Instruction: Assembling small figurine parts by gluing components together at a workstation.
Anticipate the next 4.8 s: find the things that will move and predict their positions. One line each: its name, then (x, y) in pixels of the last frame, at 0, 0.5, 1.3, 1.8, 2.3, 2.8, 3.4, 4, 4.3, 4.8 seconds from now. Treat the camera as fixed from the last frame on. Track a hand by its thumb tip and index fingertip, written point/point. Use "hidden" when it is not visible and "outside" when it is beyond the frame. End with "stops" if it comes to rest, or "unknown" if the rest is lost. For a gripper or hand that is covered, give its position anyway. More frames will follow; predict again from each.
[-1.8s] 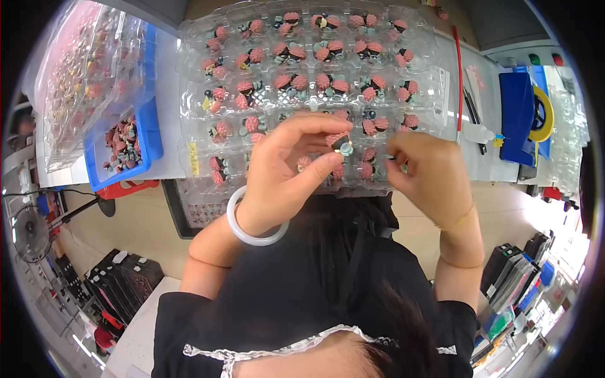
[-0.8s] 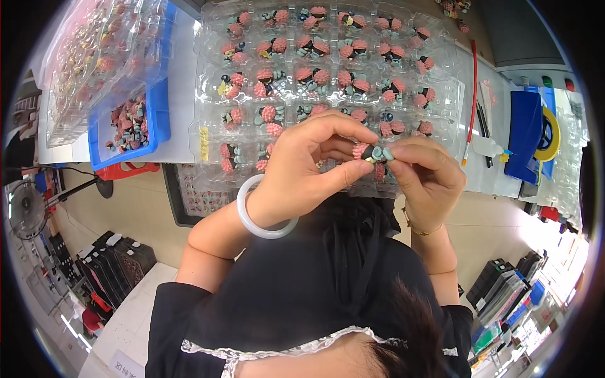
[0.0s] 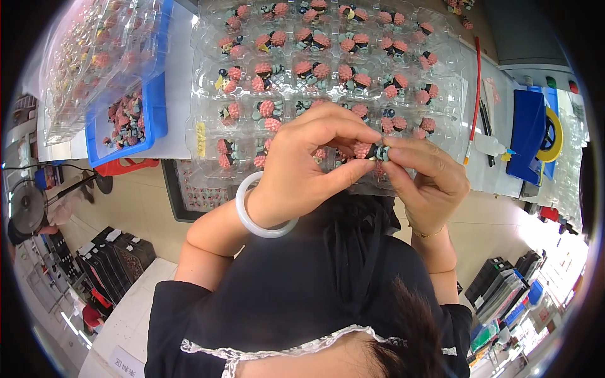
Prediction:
pink-haired figurine with teal body: (372, 151) (374, 156) (376, 169) (377, 175) (307, 163) hidden hidden hidden hidden hidden
left hand: (364, 166)/(372, 136) (364, 165)/(377, 140) (355, 166)/(371, 164) (365, 199)/(381, 145) (298, 176)/(315, 140) (128, 121)/(120, 113) (215, 93)/(217, 85) (186, 93)/(188, 78) (188, 90)/(191, 76) (240, 159)/(234, 110)
right hand: (387, 164)/(393, 152) (388, 164)/(391, 157) (376, 181)/(405, 165) (391, 185)/(419, 175) (423, 156)/(428, 140) (416, 152)/(421, 136) (402, 153)/(402, 138) (366, 152)/(370, 141) (371, 152)/(374, 143) (363, 153)/(367, 141)

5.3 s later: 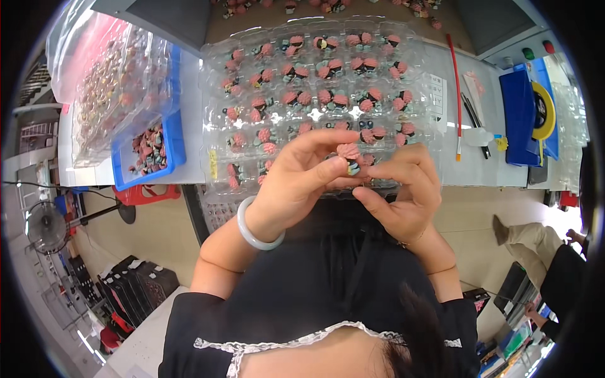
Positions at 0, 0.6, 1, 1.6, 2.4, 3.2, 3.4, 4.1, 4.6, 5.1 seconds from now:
pink-haired figurine with teal body: (350, 159) (355, 163) (356, 165) (364, 168) (369, 179) (371, 188) (371, 186) (369, 188) (367, 187) (150, 160)
yellow masking tape strip: (352, 170) (365, 179) (365, 189) (404, 165) (408, 185) (403, 203) (411, 201) (410, 200) (419, 202) (496, 165)
left hand: (341, 161)/(354, 131) (349, 167)/(349, 141) (353, 170)/(352, 144) (358, 194)/(364, 141) (363, 207)/(372, 154) (367, 216)/(377, 163) (357, 212)/(375, 158) (359, 204)/(377, 164) (366, 225)/(380, 164) (151, 166)/(148, 157)
right hand: (359, 184)/(371, 172) (364, 184)/(374, 182) (365, 196)/(377, 193) (378, 195)/(410, 169) (367, 202)/(405, 193) (367, 206)/(402, 208) (367, 204)/(409, 209) (363, 210)/(407, 210) (372, 205)/(423, 206) (498, 169)/(497, 167)

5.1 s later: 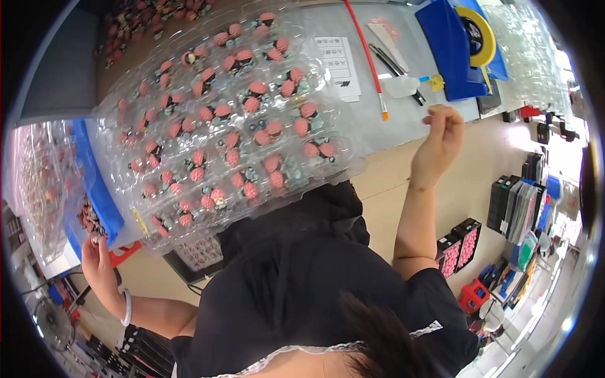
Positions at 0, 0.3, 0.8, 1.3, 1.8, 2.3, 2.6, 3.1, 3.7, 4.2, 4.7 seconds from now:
yellow masking tape strip: (434, 110) (436, 82) (440, 83) (443, 83) (439, 93) hidden hidden hidden hidden hidden hidden
pink-haired figurine head: (137, 164) (137, 164) (137, 164) (137, 160) (118, 185) (215, 197) (222, 184) (225, 184) (229, 183) stops
white glue bottle with blue nozzle: (401, 87) (401, 87) (401, 87) (401, 87) (401, 87) (404, 82) (369, 115) (290, 174) (292, 171) (295, 169) (298, 166)
left hand: (100, 240)/(95, 232) (93, 233)/(87, 231) (127, 199)/(123, 191) (136, 169)/(132, 156) (119, 200)/(113, 173) (224, 210)/(213, 183) (233, 200)/(220, 171) unknown
right hand: (438, 112)/(436, 111) (439, 86)/(438, 86) (440, 81)/(445, 80) (448, 87)/(450, 80) (452, 91)/(453, 84) (395, 80)/(399, 71) (365, 120)/(371, 94) (323, 156)/(309, 149) stops

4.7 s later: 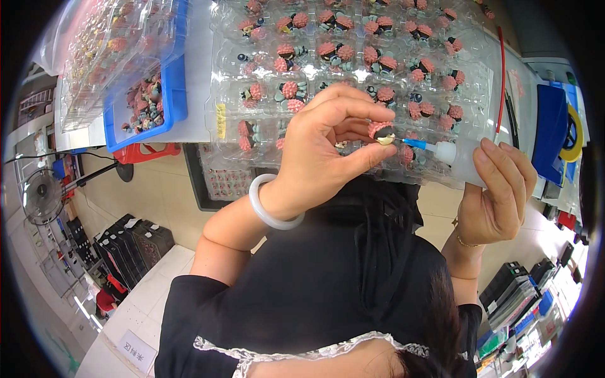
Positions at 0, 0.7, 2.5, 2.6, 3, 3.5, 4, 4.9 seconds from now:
pink-haired figurine head: (382, 133) (383, 133) (336, 178) (327, 176) (269, 154) (303, 147) (385, 144) (379, 154)
small teal figurine body: (243, 58) (243, 58) (243, 58) (243, 58) (283, 70) (376, 116) (423, 153) (400, 155)
white glue bottle with blue nozzle: (465, 159) (466, 157) (533, 131) stops
left hand: (385, 153)/(388, 116) (385, 152)/(388, 118) (336, 200)/(341, 167) (330, 199)/(333, 165) (284, 176)/(269, 139) (317, 168)/(308, 124) (383, 160)/(389, 126) (376, 175)/(381, 138)
right hand: (470, 164)/(478, 153) (471, 163)/(478, 152) (311, 59)/(298, 45) (285, 59)/(273, 49) (263, 59)/(262, 47) (376, 130)/(382, 100) (421, 164)/(424, 144) (401, 165)/(408, 148)

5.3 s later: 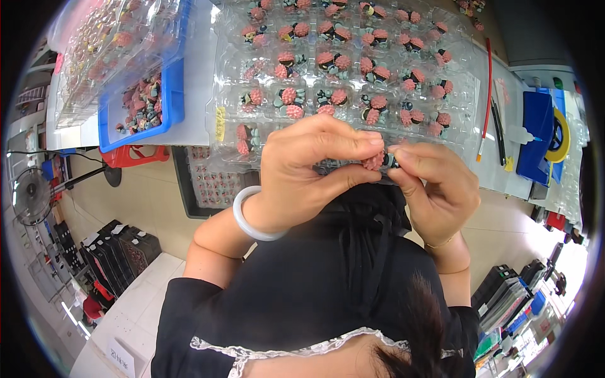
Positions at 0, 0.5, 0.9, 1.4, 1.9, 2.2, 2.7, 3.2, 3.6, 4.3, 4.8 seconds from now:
pink-haired figurine head: (374, 160) (378, 151) (391, 155) (392, 164) (393, 158) (395, 162) (390, 156) (393, 167) (392, 162) (387, 157) (135, 98)
small teal figurine body: (390, 161) (395, 165) (402, 174) (391, 186) (396, 178) (400, 183) (397, 175) (390, 185) (387, 181) (381, 177) hidden
left hand: (367, 177)/(375, 148) (380, 168)/(380, 136) (386, 157)/(392, 147) (386, 162)/(391, 155) (388, 157)/(391, 146) (387, 163)/(392, 153) (383, 162)/(389, 144) (384, 155)/(388, 147) (384, 148)/(391, 153) (370, 145)/(386, 145) (139, 100)/(137, 98)
right hand: (392, 170)/(401, 159) (388, 176)/(402, 152) (385, 194)/(407, 166) (366, 201)/(396, 145) (382, 185)/(407, 175) (381, 187)/(405, 173) (382, 177)/(403, 166) (371, 189)/(394, 146) (375, 183)/(398, 148) (368, 179)/(395, 133) (394, 166)/(407, 121)

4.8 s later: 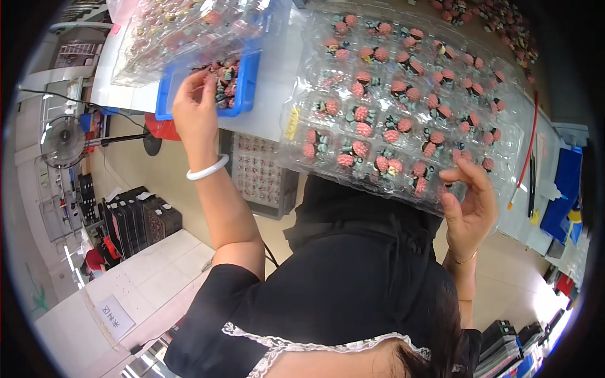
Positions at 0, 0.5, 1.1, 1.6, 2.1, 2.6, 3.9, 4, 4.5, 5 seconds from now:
pink-haired figurine with teal body: (330, 107) (330, 107) (412, 178) (427, 185) (428, 191) (428, 196) (482, 158) (480, 169) hidden hidden
left hand: (213, 78)/(209, 76) (316, 109)/(316, 95) (397, 196)/(384, 176) (416, 217)/(434, 180) (422, 229)/(435, 174) (424, 230)/(440, 178) (471, 176)/(497, 146) (470, 185)/(494, 157) (466, 232)/(482, 225) outside
right hand: (442, 197)/(460, 160) (439, 191)/(450, 164) (427, 202)/(436, 190) (432, 210)/(428, 197) (442, 209)/(451, 208) (452, 208)/(458, 203) (482, 199)/(485, 189) (484, 196)/(488, 186) (464, 219)/(477, 191) (497, 183)/(491, 177)

